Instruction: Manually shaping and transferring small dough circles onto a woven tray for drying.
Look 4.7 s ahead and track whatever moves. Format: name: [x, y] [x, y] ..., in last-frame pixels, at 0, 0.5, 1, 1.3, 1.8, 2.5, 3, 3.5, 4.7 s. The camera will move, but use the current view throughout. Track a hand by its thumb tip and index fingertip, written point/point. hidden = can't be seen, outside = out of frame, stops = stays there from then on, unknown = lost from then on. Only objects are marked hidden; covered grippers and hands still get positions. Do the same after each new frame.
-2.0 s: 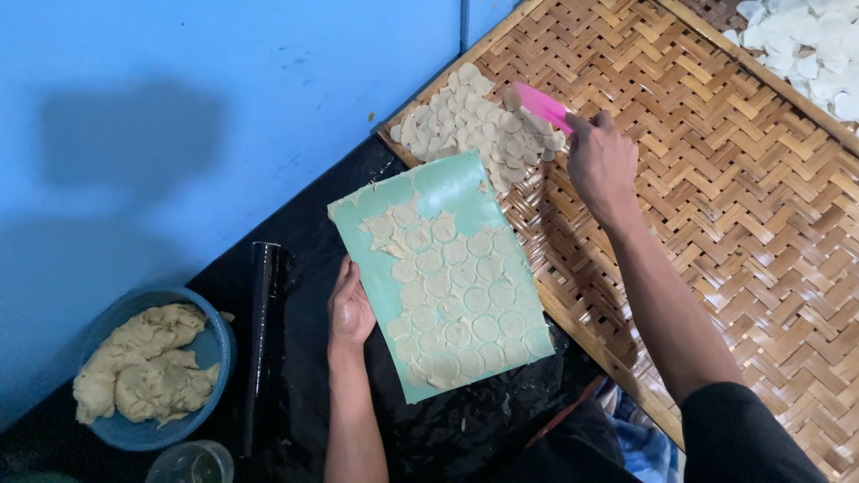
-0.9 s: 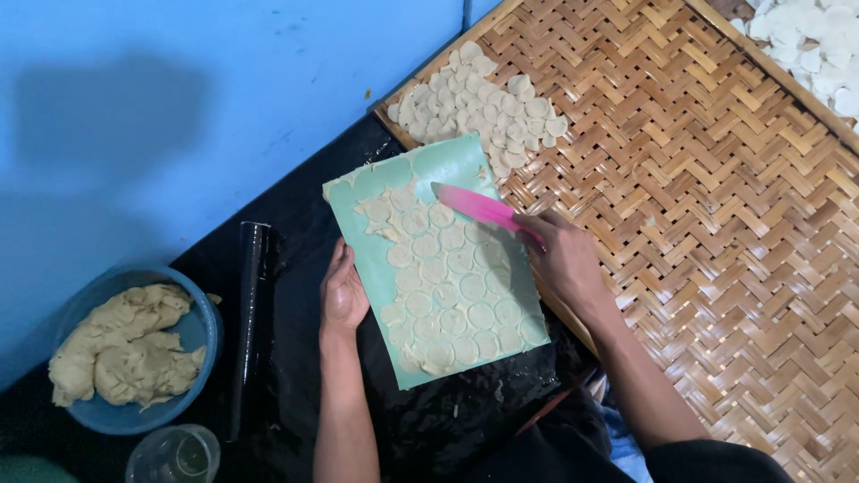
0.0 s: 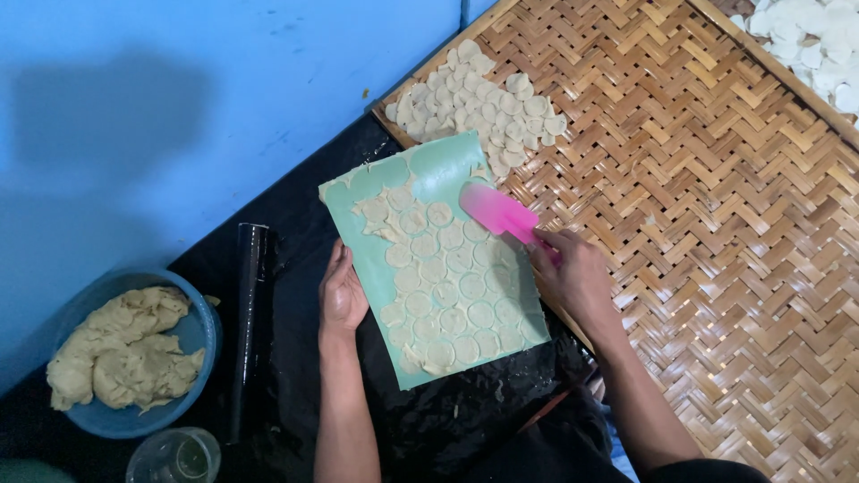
pink spatula: [506, 216] [483, 224] [550, 106] [547, 95] [551, 80] [532, 88] [496, 158] [467, 221] [464, 234]
small dough circle: [439, 213] [439, 212] [510, 87] [507, 83] [518, 69] [509, 85] [509, 85] [509, 85] hidden
right hand: [534, 248]/[538, 233] [516, 249]/[511, 237] [567, 137]/[574, 126] [565, 120]/[566, 107] [580, 110]/[575, 89] [574, 115]/[551, 90] [528, 192]/[528, 172] [500, 250]/[497, 232] [503, 260]/[496, 245]

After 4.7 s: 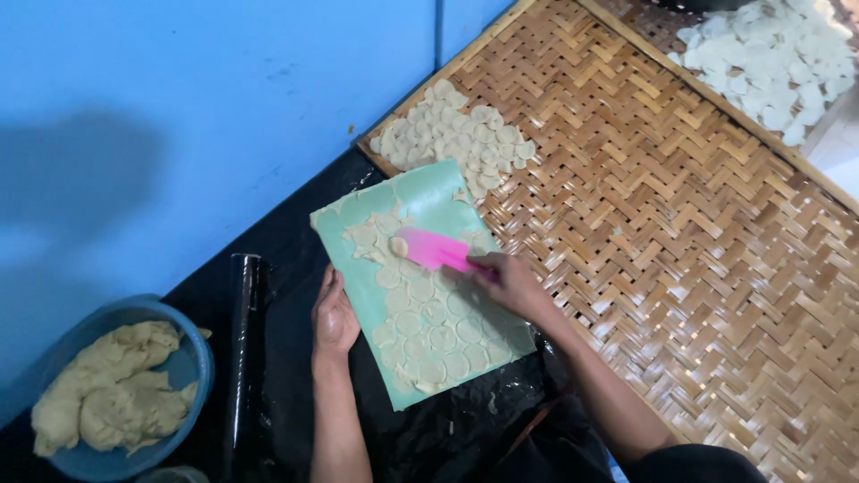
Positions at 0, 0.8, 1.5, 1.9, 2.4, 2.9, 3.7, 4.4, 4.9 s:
green plastic board: [423, 282] [440, 286] [440, 295] [442, 292] [444, 293] [486, 298] [527, 307] [519, 306] [521, 312]
pink spatula: [440, 252] [508, 244] [529, 157] [504, 120] [495, 112] [563, 248] [611, 333] [609, 329] [588, 299]
small dough circle: [399, 247] [467, 224] [492, 135] [468, 106] [462, 103] hidden hidden hidden hidden
small dough circle: [387, 224] [409, 225] [407, 234] [409, 232] [410, 230] [461, 228] [514, 242] [506, 239] [507, 247]
small dough circle: [364, 236] [385, 235] [382, 243] [386, 243] [386, 242] [434, 237] [488, 248] [480, 245] [481, 251]
left hand: [336, 273]/[347, 252] [357, 271]/[368, 254] [353, 277]/[362, 257] [356, 277]/[366, 259] [355, 277]/[365, 259] [400, 268]/[411, 253] [452, 275]/[468, 262] [442, 272]/[458, 263] [442, 280]/[460, 267]
right hand: [480, 274]/[471, 260] [535, 283]/[533, 268] [549, 190]/[549, 184] [522, 141]/[527, 137] [530, 133]/[517, 120] [581, 297]/[591, 276] [626, 387]/[635, 365] [621, 380]/[632, 360] [606, 347]/[615, 325]

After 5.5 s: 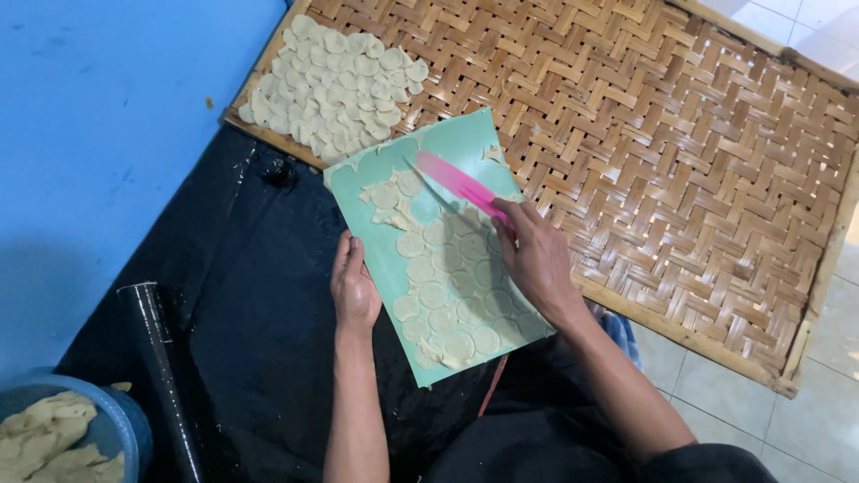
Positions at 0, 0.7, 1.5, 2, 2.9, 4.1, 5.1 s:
green plastic board: [443, 244] [447, 245] [446, 250] [442, 250] [447, 270] [414, 259] [414, 263]
pink spatula: [464, 186] [507, 185] [457, 199] [459, 188] [438, 103] [399, 237] [424, 207]
small dough circle: [407, 184] [411, 181] [404, 188] [410, 174] [388, 101] [384, 110] [384, 110]
small dough circle: [384, 197] [386, 195] [380, 202] [373, 205] [374, 235] [342, 231] [343, 233]
left hand: [353, 239]/[368, 220] [356, 238]/[371, 219] [350, 244]/[365, 227] [346, 247]/[361, 230] [351, 275]/[365, 261] [324, 276]/[335, 257] [326, 281]/[338, 263]
right hand: [496, 220]/[496, 202] [527, 222]/[535, 208] [488, 226]/[492, 211] [499, 218]/[491, 214] [462, 122]/[468, 124] [448, 256]/[439, 238] [459, 242]/[456, 223]

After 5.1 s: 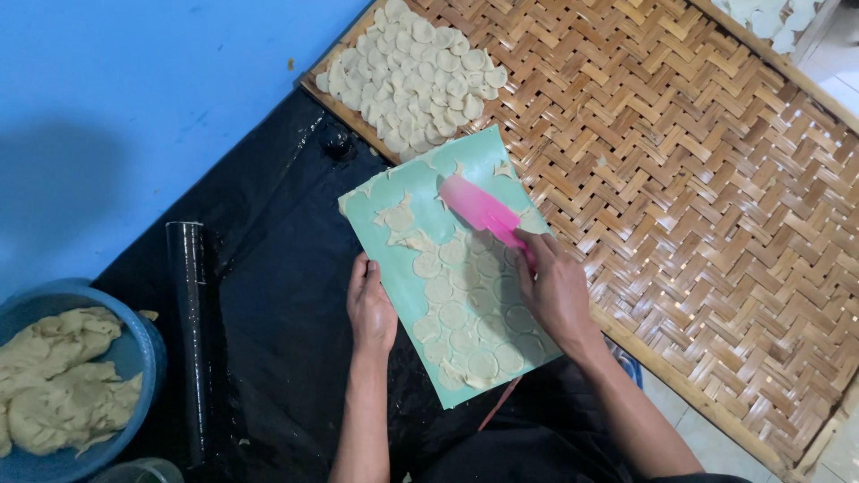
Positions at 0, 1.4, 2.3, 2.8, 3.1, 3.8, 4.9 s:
green plastic board: [459, 264] [466, 268] [468, 266] [467, 268] [466, 270] [449, 270] [436, 281]
pink spatula: [487, 213] [469, 205] [421, 221] [447, 204] [448, 191] [413, 250] [446, 226]
small dough circle: [399, 219] [399, 217] [398, 219] [398, 219] [398, 220] [377, 227] [363, 232]
left hand: [372, 261]/[385, 246] [371, 259]/[385, 247] [380, 265]/[381, 241] [380, 266]/[384, 242] [380, 268]/[383, 245] [362, 274]/[367, 255] [338, 287]/[346, 262]
right hand: [514, 257]/[514, 237] [499, 244]/[497, 223] [465, 245]/[454, 227] [487, 241]/[483, 219] [480, 230]/[475, 209] [457, 273]/[449, 254] [484, 256]/[482, 237]

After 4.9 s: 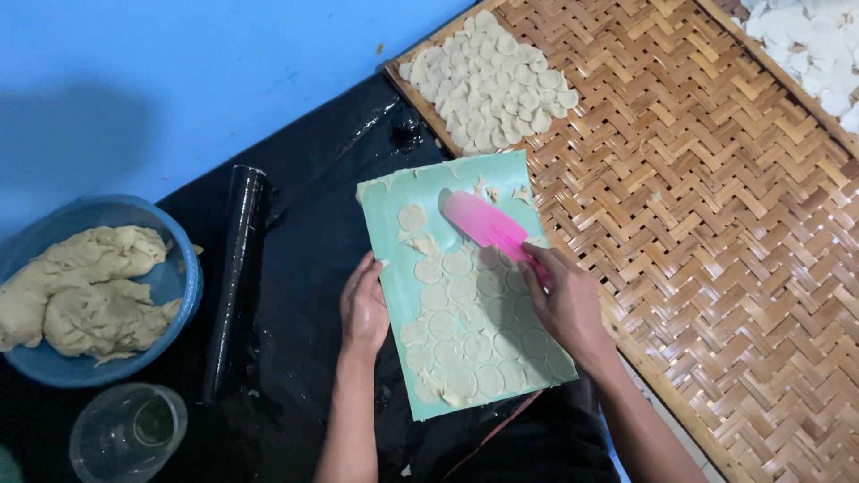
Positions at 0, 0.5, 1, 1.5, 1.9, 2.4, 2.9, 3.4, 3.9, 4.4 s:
green plastic board: [468, 282] [467, 288] [469, 291] [482, 292] [485, 293] [474, 275] [473, 271] [444, 240] stops
pink spatula: [493, 229] [465, 233] [505, 207] [594, 137] [610, 111] [617, 115] [557, 223] [562, 231] [543, 221] [546, 210]
small dough circle: [412, 217] [410, 223] [461, 183] [563, 102] [579, 82] [578, 91] stops
small dough circle: hidden hidden [518, 258] [536, 262] [541, 264] [530, 246] [526, 248] [490, 208] stops
left hand: [376, 263]/[387, 243] [378, 266]/[391, 246] [381, 263]/[397, 249] [398, 256]/[412, 244] [403, 252]/[418, 241] [391, 238]/[406, 225] [393, 230]/[407, 227] [355, 228]/[367, 215] [360, 231]/[372, 217] [361, 232]/[371, 220]
right hand: [524, 266]/[525, 248] [497, 262]/[496, 247] [537, 251]/[531, 238] [610, 173]/[611, 168] [620, 147]/[627, 139] [628, 162]/[636, 139] [577, 272]/[583, 256] [582, 273]/[591, 256] [571, 261]/[573, 243] [577, 247]/[575, 230]

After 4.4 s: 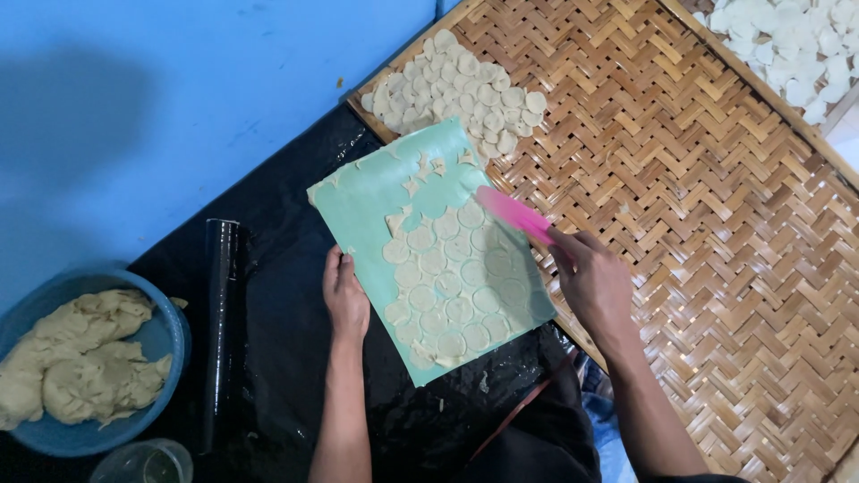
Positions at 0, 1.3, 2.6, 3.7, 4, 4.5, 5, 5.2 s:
green plastic board: [432, 250] [434, 252] [447, 262] [432, 246] stops
pink spatula: [519, 216] [522, 217] [560, 104] [458, 235] [447, 236] [461, 194] [465, 229] [456, 240]
small dough circle: [471, 215] [472, 217] [524, 85] [515, 96] stops
left hand: [347, 255]/[356, 242] [348, 255]/[356, 241] [361, 250]/[371, 236] [340, 241]/[351, 218] [347, 241]/[356, 218] stops
right hand: [552, 248]/[550, 232] [550, 250]/[552, 235] [576, 133]/[584, 124] [500, 267]/[494, 247] [491, 266]/[479, 244] [497, 229]/[491, 210] [501, 260]/[503, 242] [484, 272]/[485, 253]

